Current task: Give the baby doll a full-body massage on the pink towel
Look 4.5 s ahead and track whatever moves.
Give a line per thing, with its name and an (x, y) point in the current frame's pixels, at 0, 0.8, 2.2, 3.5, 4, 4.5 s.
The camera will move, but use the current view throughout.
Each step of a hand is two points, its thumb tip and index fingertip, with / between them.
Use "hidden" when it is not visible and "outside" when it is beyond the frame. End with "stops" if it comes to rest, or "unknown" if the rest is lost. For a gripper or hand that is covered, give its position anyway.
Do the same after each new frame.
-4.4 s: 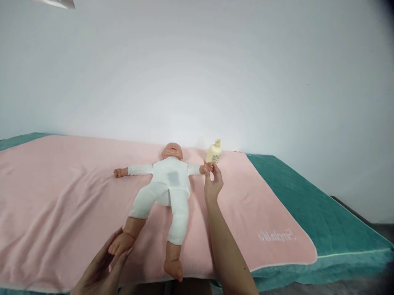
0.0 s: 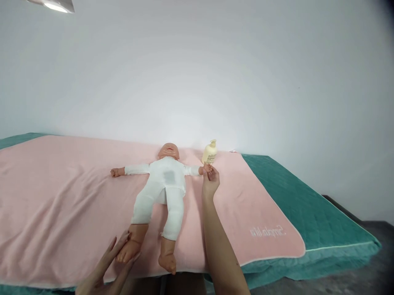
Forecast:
left hand: (128, 252)/(126, 236) (155, 197)/(146, 184) unknown
right hand: (205, 170)/(210, 167) (177, 180)/(173, 176) (208, 170)/(211, 167) (210, 170)/(217, 166) unknown

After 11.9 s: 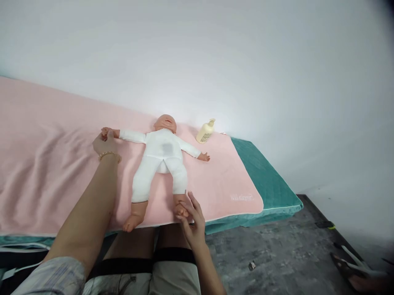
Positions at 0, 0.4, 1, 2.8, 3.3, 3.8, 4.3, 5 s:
left hand: (110, 132)/(114, 134) (110, 134)/(111, 134) (130, 130)/(122, 123) (115, 138)/(100, 137) (121, 131)/(109, 124) (148, 140)/(148, 136) (144, 138)/(144, 132) (117, 136)/(103, 138)
right hand: (182, 214)/(181, 203) (178, 218)/(180, 206) (185, 204)/(189, 189) (179, 215)/(180, 205) (185, 206)/(186, 195) (182, 168)/(185, 155) (183, 174)/(186, 161) (176, 216)/(177, 206)

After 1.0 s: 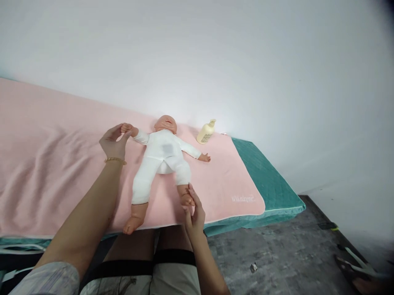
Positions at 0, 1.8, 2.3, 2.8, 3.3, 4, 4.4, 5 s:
left hand: (131, 131)/(122, 125) (116, 139)/(100, 139) (121, 132)/(109, 125) (149, 141)/(149, 137) (145, 139)/(144, 133) (117, 137)/(103, 139) (116, 134)/(102, 129) (153, 145)/(154, 139)
right hand: (186, 205)/(190, 191) (180, 216)/(181, 207) (185, 208)/(187, 196) (182, 169)/(186, 156) (184, 175)/(187, 162) (176, 218)/(178, 208) (179, 218)/(180, 207) (184, 183)/(184, 170)

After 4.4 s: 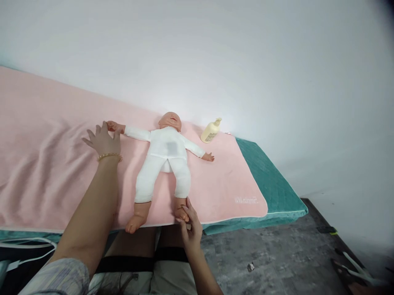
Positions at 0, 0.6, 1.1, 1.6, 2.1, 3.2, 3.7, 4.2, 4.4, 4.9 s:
left hand: (121, 129)/(107, 123) (158, 143)/(159, 136) (160, 147)/(165, 141) (124, 129)/(110, 119) (121, 134)/(102, 133) (157, 145)/(159, 140) (152, 141)/(154, 135) (125, 133)/(104, 124) (124, 137)/(102, 134) (122, 129)/(110, 120)
right hand: (181, 218)/(183, 206) (188, 182)/(189, 170) (184, 168)/(186, 156) (189, 197)/(191, 184) (177, 219)/(178, 208) (188, 172)/(190, 159) (188, 174)/(191, 160) (183, 211)/(186, 198) (177, 218)/(179, 207) (182, 215)/(183, 202)

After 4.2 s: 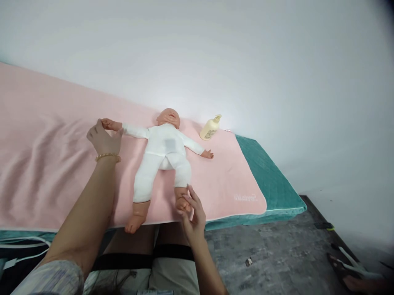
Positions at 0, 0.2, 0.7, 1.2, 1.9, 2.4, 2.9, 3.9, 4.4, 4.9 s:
left hand: (122, 130)/(100, 120) (121, 134)/(98, 131) (118, 126)/(105, 116) (159, 144)/(160, 141) (141, 131)/(133, 121) (111, 126)/(104, 126) (117, 129)/(106, 124) (154, 144)/(161, 144) (127, 127)/(122, 118) (116, 128)/(105, 130)
right hand: (181, 209)/(184, 196) (176, 217)/(177, 205) (180, 213)/(182, 200) (186, 180)/(186, 167) (185, 193)/(189, 178) (180, 217)/(182, 203) (183, 214)/(186, 200) (184, 168)/(185, 156) (189, 197)/(189, 184) (181, 216)/(180, 207)

